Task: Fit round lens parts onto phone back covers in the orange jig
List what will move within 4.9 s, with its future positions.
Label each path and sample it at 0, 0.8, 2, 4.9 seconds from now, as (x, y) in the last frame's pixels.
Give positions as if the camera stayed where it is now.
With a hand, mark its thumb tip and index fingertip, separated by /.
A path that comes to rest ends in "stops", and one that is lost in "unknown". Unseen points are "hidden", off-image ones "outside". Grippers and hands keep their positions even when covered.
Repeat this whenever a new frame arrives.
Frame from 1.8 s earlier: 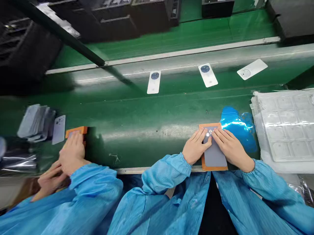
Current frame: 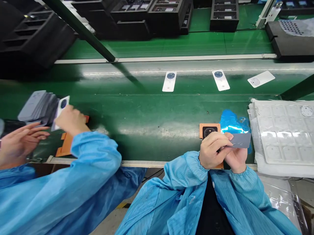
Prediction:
white phone back cover with grey inside: (235, 140) (238, 131) (219, 87) (242, 83)
white phone back cover with grey inside: (221, 80) (221, 80) (221, 80) (183, 119)
left hand: (234, 147)/(233, 146) (222, 137)/(219, 138) (208, 121)/(208, 124) (180, 119)/(186, 118)
right hand: (235, 137)/(230, 141) (233, 136)/(228, 134) (228, 87)/(236, 85) (241, 141)/(235, 134)

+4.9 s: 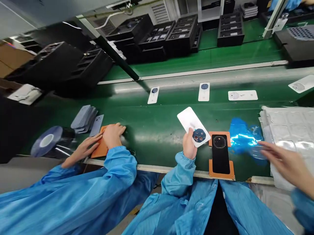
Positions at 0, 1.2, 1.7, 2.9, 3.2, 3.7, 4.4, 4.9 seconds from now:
white phone back cover with grey inside: (194, 127) (206, 132) (213, 139) (202, 128) (207, 140) (223, 155) (223, 157) (222, 158)
round white lens part: (258, 152) hidden (219, 142) (219, 142) (219, 142) hidden hidden hidden
left hand: (191, 127)/(196, 126) (209, 134)/(213, 137) (211, 141)/(219, 136) (199, 129)/(202, 124) (210, 144)/(215, 136) (216, 153)/(222, 148) (213, 149)/(218, 144) (214, 155)/(218, 147)
right hand: (253, 150)/(247, 142) (222, 143)/(218, 141) (224, 137)/(222, 137) (250, 134)/(251, 138) (258, 138)/(256, 138) (232, 154)/(224, 148) (229, 148)/(221, 141) (229, 155)/(221, 146)

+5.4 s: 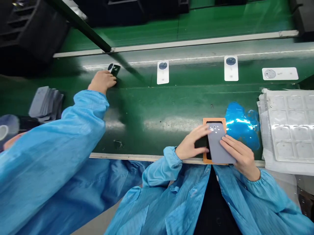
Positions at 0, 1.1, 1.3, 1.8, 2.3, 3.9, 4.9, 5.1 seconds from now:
white phone back cover with grey inside: (220, 143) (240, 125) (229, 89) (263, 72) stops
white phone back cover with grey inside: (231, 69) (231, 69) (231, 69) (242, 65) (248, 62) (178, 118) (177, 119) (189, 116)
round white lens part: hidden (224, 131) (214, 99) (254, 70) stops
round white lens part: hidden hidden hidden hidden hidden outside (213, 128) (212, 129)
left hand: (209, 149)/(211, 130) (221, 131)/(218, 133) (209, 109)/(207, 109) (207, 107)/(206, 107) (204, 106)/(203, 107) (187, 121)/(182, 120) (186, 120)/(185, 117) (190, 120)/(199, 123)
right hand: (228, 150)/(222, 142) (223, 130)/(229, 125) (214, 97)/(218, 93) (240, 63)/(241, 64) (247, 56)/(251, 54) outside (215, 137)/(211, 134) (218, 135)/(215, 132)

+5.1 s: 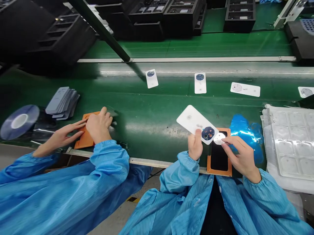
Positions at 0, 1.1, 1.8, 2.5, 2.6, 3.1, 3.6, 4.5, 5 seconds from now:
white phone back cover with grey inside: (197, 125) (214, 136) (220, 137) (198, 123) (198, 124) (223, 150) (222, 149) (221, 150) (241, 148)
left hand: (198, 128)/(205, 132) (214, 139)/(220, 136) (219, 142)/(220, 135) (193, 123)/(195, 118) (192, 125)/(196, 120) (215, 150)/(224, 145) (213, 148)/(219, 142) (209, 156)/(216, 147) (230, 150)/(228, 147)
right hand: (224, 144)/(221, 141) (225, 134)/(222, 134) (227, 135)/(223, 134) (248, 131)/(248, 133) (252, 134)/(253, 138) (236, 154)/(226, 145) (230, 147)/(221, 141) (227, 156)/(220, 142) (255, 147)/(246, 136)

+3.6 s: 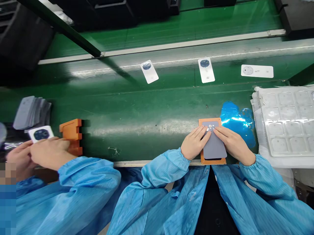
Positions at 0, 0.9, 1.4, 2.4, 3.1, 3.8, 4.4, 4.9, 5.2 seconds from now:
white phone back cover with grey inside: (213, 140) (212, 141) (230, 137) (203, 73) (216, 71) stops
white phone back cover with grey inside: (207, 70) (207, 70) (207, 70) (207, 70) (228, 53) (194, 96) (179, 113) (173, 121) (171, 119)
round white lens part: hidden hidden hidden (196, 73) (209, 72) stops
round white lens part: hidden hidden hidden hidden hidden hidden outside (211, 129) (209, 129)
left hand: (205, 139)/(211, 133) (203, 147)/(209, 138) (219, 141)/(218, 137) (202, 112)/(199, 105) (201, 112)/(200, 106) (186, 108)/(186, 105) (187, 119)/(185, 114) (185, 122)/(181, 118) (179, 120)/(181, 117)
right hand: (222, 137)/(212, 131) (220, 146)/(211, 133) (245, 134)/(236, 124) (207, 84)/(210, 78) (242, 63)/(246, 65) (313, 97)/outside outside (216, 133)/(209, 131) (213, 136)/(207, 134)

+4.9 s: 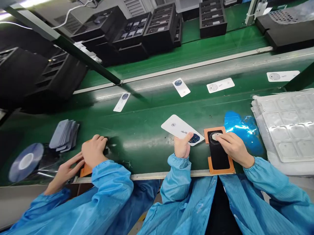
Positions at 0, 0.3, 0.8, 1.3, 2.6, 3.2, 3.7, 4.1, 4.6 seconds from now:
white phone back cover with grey inside: (183, 131) (180, 129) (198, 134) (208, 135) (217, 149) (219, 147) (218, 147) stops
left hand: (192, 132)/(188, 129) (186, 131)/(187, 128) (205, 137)/(207, 139) (206, 140)/(210, 137) (214, 156)/(218, 143) (212, 150)/(218, 143) (210, 148)/(214, 143) (212, 153)/(214, 146) (211, 155)/(215, 142)
right hand: (221, 140)/(214, 140) (218, 144)/(213, 143) (218, 140)/(215, 138) (218, 135)/(214, 135) (247, 132)/(243, 129) (228, 147)/(219, 143) (224, 145)/(217, 138) (225, 150)/(216, 140) (228, 155)/(218, 149)

